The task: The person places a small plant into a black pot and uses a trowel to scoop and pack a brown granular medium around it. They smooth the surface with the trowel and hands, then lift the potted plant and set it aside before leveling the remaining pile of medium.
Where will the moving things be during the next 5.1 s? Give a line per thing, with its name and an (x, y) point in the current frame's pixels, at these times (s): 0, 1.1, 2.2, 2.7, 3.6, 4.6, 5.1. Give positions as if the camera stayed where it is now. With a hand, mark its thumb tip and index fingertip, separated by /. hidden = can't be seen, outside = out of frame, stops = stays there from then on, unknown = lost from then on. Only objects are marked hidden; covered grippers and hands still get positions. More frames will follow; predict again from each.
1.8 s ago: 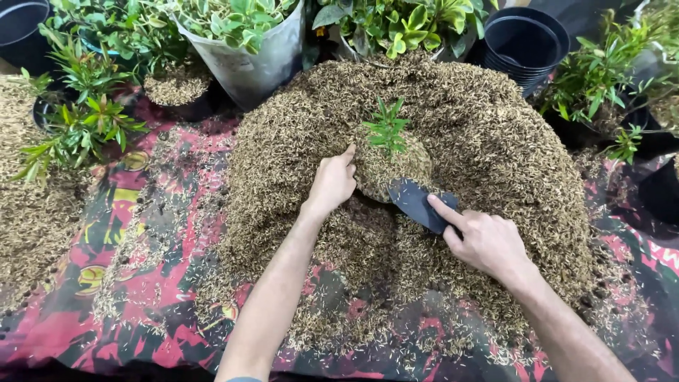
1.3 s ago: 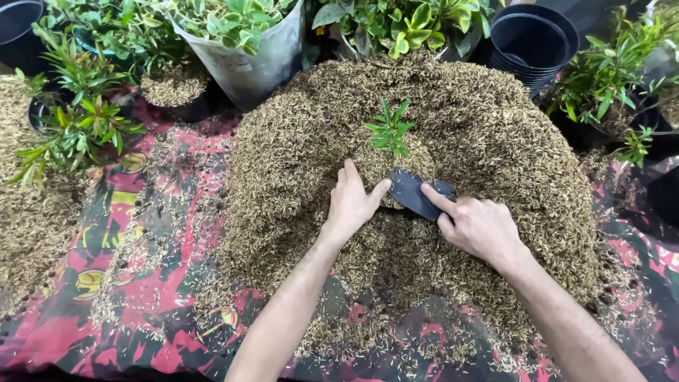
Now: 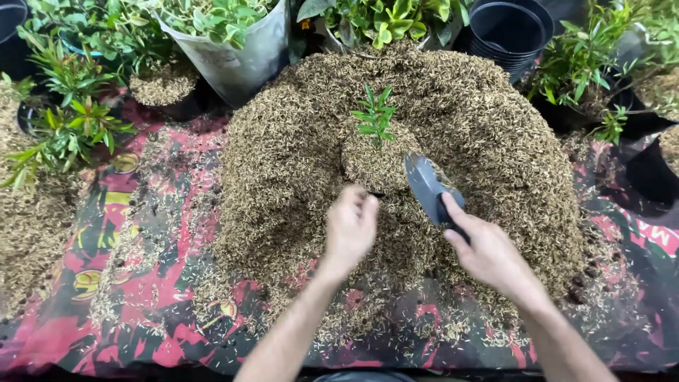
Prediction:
black hand trowel: (437, 202) (295, 248) (299, 245) (293, 251) (282, 260) stops
black pot with small green plant: (382, 159) (382, 159) (382, 159) (382, 159) (384, 159) (348, 141) (236, 149)
left hand: (371, 199)/(369, 191) (293, 284)/(270, 275) (303, 262)/(281, 259) (318, 223)/(309, 219) (350, 171)/(349, 159) (292, 147)/(290, 134) (190, 163)/(189, 152)
right hand: (448, 238)/(443, 195) (409, 180)/(417, 155) (410, 171)/(415, 143) (424, 166)/(430, 143) (422, 161)/(416, 157) (408, 134)/(400, 122) (295, 129)/(287, 122)

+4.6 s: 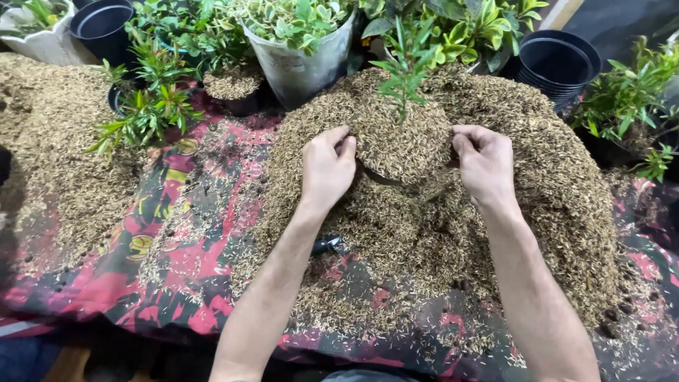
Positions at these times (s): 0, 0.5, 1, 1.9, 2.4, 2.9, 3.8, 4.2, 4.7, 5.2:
black hand trowel: (328, 245) (328, 245) (328, 245) (328, 245) (328, 245) (328, 245) (328, 245) (328, 245) (337, 258) (373, 257)
black pot with small green plant: (403, 139) (306, 134) (235, 146) (208, 166) (210, 146) (212, 136) (211, 125) stops
left hand: (350, 141)/(348, 130) (259, 144)/(258, 135) (197, 160)/(197, 152) (242, 193)/(163, 179) (232, 168)/(166, 159) (236, 157)/(176, 149) (232, 155)/(168, 141) (307, 232)/(303, 229) (338, 265)/(322, 268) (356, 274)/(353, 296)
right hand: (458, 140)/(451, 129) (356, 125)/(349, 117) (278, 138)/(274, 132) (263, 190)/(255, 173) (358, 225)/(352, 209) (389, 230)/(384, 213) (417, 245)/(414, 225) (434, 256)/(431, 238) (456, 273)/(450, 253) (446, 272)/(436, 266)

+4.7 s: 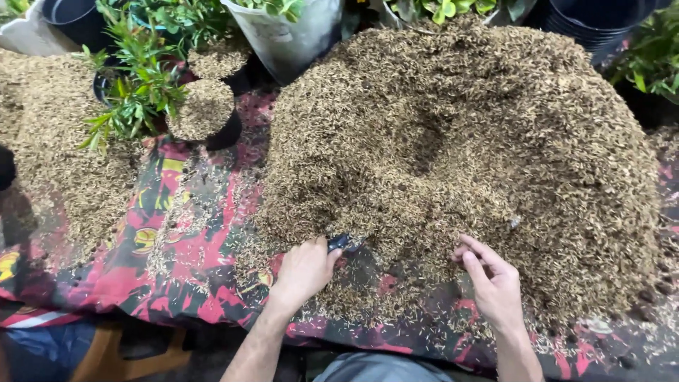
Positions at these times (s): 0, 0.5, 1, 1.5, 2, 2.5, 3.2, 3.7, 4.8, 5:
black hand trowel: (339, 243) (375, 243) (447, 186) (431, 160) (426, 159) (440, 142) (436, 167) (461, 243) (397, 205) (425, 177)
left hand: (340, 251)/(325, 254) (358, 262)/(355, 285) (449, 277)/(450, 238) (354, 265)/(352, 248) (372, 260)/(345, 230) (402, 277)/(361, 225) (406, 275)/(367, 224) (414, 271)/(385, 224) (390, 263)/(367, 226) (390, 259)/(363, 224)
right hand: (466, 257)/(461, 236) (455, 257)/(445, 250) (455, 208)/(452, 202) (460, 178)/(455, 177) (455, 175)/(444, 167) (460, 162)/(464, 154) (455, 176)/(460, 173) (465, 279)/(460, 266) (402, 232)/(400, 215) (429, 201)/(431, 184)

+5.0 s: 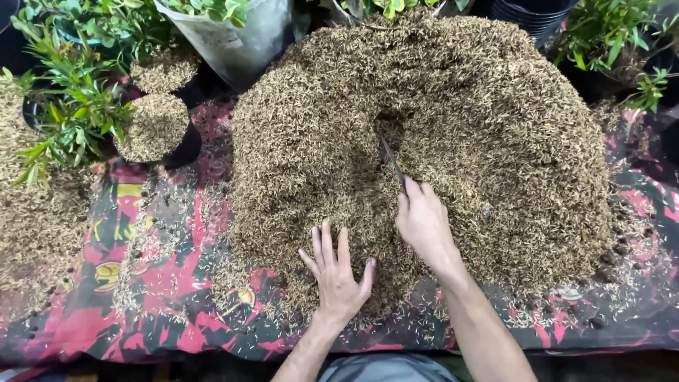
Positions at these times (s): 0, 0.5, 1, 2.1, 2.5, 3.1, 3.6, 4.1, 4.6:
black hand trowel: (397, 172) (393, 182) (391, 197) (377, 181) (373, 196) (400, 182) (411, 248) (350, 233) (416, 232)
left hand: (372, 259)/(341, 227) (372, 261)/(340, 228) (373, 262)/(338, 229) (381, 271)/(346, 234) (371, 262)/(347, 230) (366, 263)/(341, 226) (359, 264)/(329, 229) (321, 253)/(288, 227) (326, 251)/(297, 225)
right hand: (403, 197)/(403, 179) (406, 208)/(401, 201) (408, 222)/(401, 207) (391, 212)/(387, 191) (377, 226)/(377, 202) (405, 218)/(398, 193) (407, 275)/(405, 262) (361, 263)/(361, 236) (426, 272)/(428, 241)

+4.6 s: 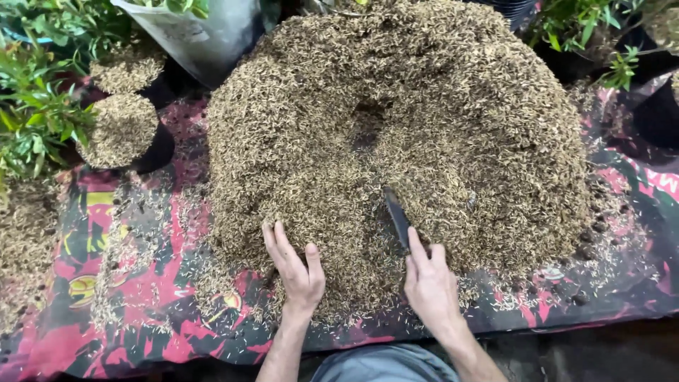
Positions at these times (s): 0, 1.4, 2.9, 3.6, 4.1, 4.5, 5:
black hand trowel: (400, 221) (430, 193) (394, 314) (323, 229) (311, 286) (329, 226) (384, 250)
left hand: (309, 247)/(277, 222) (315, 244)/(282, 221) (286, 257)/(269, 226) (244, 267)/(256, 217) (202, 281)/(223, 234) (262, 248)/(240, 220) (293, 247)/(257, 220)
right hand: (411, 260)/(412, 229) (422, 226)/(440, 194) (421, 311)/(403, 307) (359, 235)/(343, 231) (341, 291)/(334, 288) (364, 241)/(343, 231) (413, 244)/(393, 245)

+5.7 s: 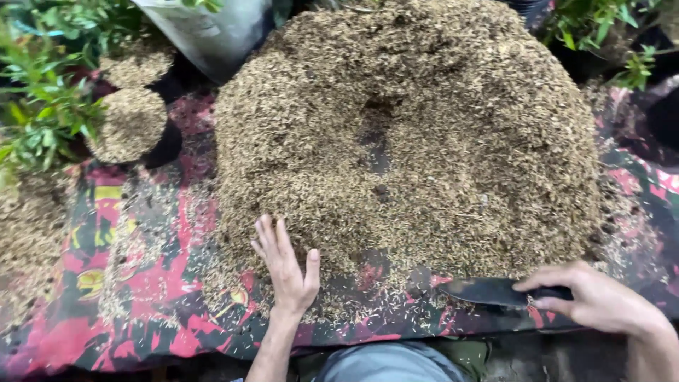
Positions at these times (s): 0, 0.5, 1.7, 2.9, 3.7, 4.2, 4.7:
black hand trowel: (503, 293) (467, 237) (664, 247) (433, 252) (399, 271) (407, 257) (415, 263)
left hand: (313, 251)/(277, 219) (315, 253)/(280, 224) (335, 257)/(307, 226) (327, 254)/(296, 228) (331, 260)/(302, 235) (330, 264)/(299, 238) (336, 264)/(309, 238)
right hand: (532, 307)/(513, 291) (497, 250)/(475, 237) (655, 269)/(653, 277) (440, 274)/(436, 289) (403, 284)/(404, 280) (413, 256)/(413, 251) (418, 276)/(429, 263)

